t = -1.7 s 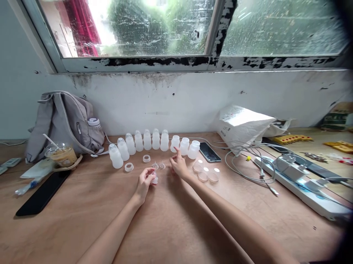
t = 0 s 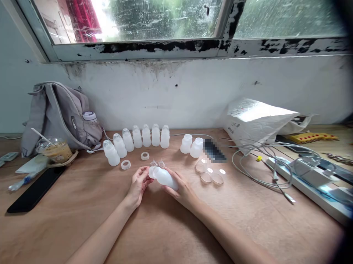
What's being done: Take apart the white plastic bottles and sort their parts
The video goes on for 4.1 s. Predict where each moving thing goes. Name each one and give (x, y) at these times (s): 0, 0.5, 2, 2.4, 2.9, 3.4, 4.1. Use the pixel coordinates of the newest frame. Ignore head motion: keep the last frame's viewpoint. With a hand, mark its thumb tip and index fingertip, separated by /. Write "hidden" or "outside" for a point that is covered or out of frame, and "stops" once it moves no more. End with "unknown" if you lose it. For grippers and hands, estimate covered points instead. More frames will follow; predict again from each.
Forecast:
white plastic baby bottle: (165, 178) (165, 181) (169, 180) (169, 179) (169, 180) (171, 185) (169, 185)
left hand: (149, 169)/(149, 169) (151, 170)/(150, 179) (152, 176)/(149, 169) (154, 176)/(151, 167) (155, 176)/(153, 167) (158, 179)/(157, 172) (159, 178)/(160, 172)
right hand: (164, 186)/(165, 169) (167, 186)/(164, 174) (168, 185)/(167, 171) (168, 185)/(167, 172) (168, 185)/(167, 171) (166, 184)/(166, 182) (168, 179)/(166, 182)

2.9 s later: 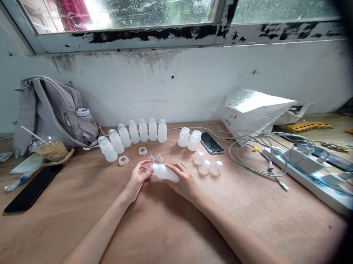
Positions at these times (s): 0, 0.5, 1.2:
left hand: (153, 170)/(151, 161) (155, 173)/(154, 166) (156, 172)/(157, 166)
right hand: (165, 178)/(164, 165) (164, 177)/(163, 175) (166, 172)/(164, 175)

